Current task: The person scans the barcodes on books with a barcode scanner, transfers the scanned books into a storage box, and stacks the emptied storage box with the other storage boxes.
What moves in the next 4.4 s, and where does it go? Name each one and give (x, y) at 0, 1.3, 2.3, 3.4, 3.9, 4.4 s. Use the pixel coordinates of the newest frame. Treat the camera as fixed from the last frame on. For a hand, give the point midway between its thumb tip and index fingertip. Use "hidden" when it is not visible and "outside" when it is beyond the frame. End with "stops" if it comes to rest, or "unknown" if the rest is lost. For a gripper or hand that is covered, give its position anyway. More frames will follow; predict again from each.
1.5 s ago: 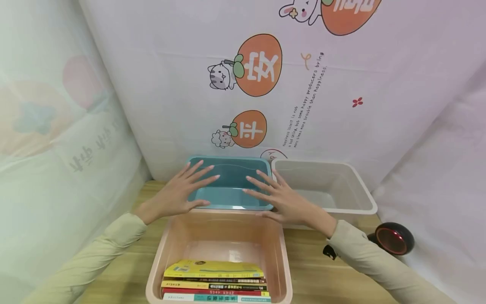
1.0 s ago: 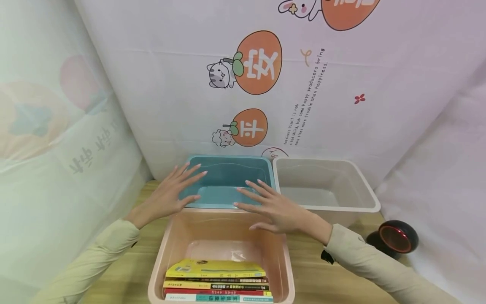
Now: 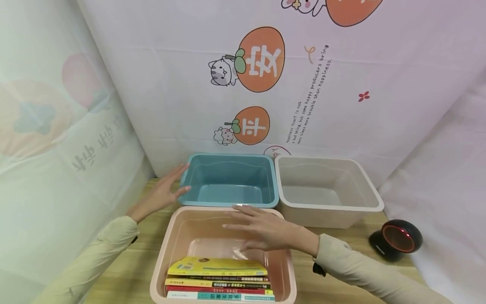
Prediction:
yellow book with teal title panel: (217, 267) (215, 268) (220, 245) (251, 219) (280, 209) (299, 195)
right hand: (237, 239) (243, 272) (257, 239) (266, 193) (297, 183) (323, 171)

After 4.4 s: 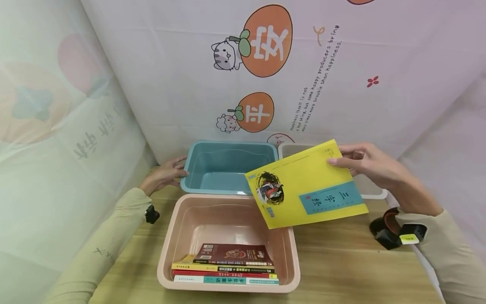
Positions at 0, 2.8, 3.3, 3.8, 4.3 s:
yellow book with teal title panel: (306, 185) hidden (398, 207) (362, 184) (312, 169)

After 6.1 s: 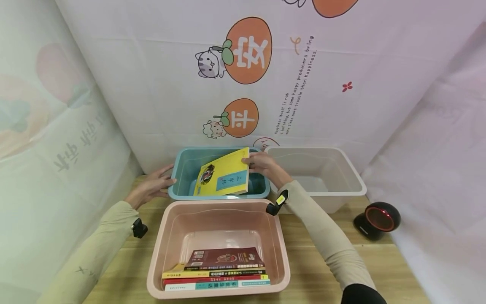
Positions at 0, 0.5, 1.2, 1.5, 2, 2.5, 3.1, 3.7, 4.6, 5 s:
yellow book with teal title panel: (223, 175) (221, 183) stops
right hand: (245, 158) (244, 167) (238, 180) (238, 186) (241, 205) (239, 246) (245, 264) (249, 271) (253, 254) (251, 247)

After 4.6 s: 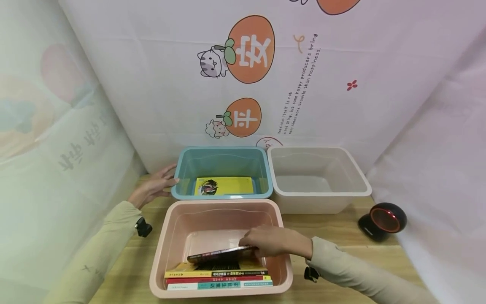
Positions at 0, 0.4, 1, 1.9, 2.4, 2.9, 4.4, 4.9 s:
dark red illustrated book: (225, 256) (223, 253) (228, 235) (266, 199) (304, 183) (336, 190) hidden hidden
right hand: (256, 255) (254, 248) (255, 222) (291, 181) (330, 167) (359, 167) unknown

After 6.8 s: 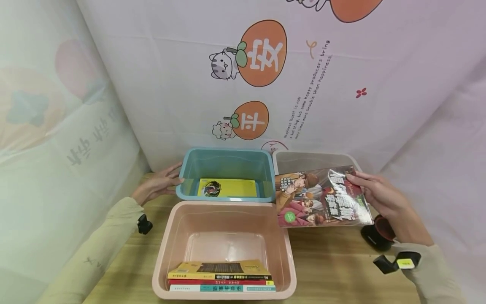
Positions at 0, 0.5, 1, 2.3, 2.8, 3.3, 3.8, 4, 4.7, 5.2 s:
dark red illustrated book: (322, 198) (305, 178) (271, 169) (236, 191) stops
right hand: (355, 176) (336, 164) (298, 157) (253, 166) (251, 176) (250, 191) (249, 210) (248, 219) (246, 253) (249, 269)

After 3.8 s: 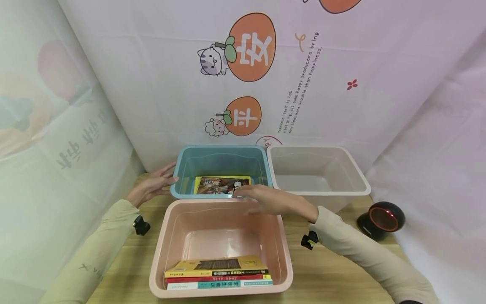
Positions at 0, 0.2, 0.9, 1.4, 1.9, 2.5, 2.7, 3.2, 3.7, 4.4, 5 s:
orange-yellow and black book: (216, 268) (216, 268) (216, 268) (216, 268) (216, 268) (217, 267) (215, 266) (213, 251) (224, 234) (235, 226) (265, 200)
right hand: (242, 207) (242, 215) (241, 250) (244, 265) (246, 266) (254, 273) (252, 270) (256, 246) (249, 218) (258, 199) (292, 175)

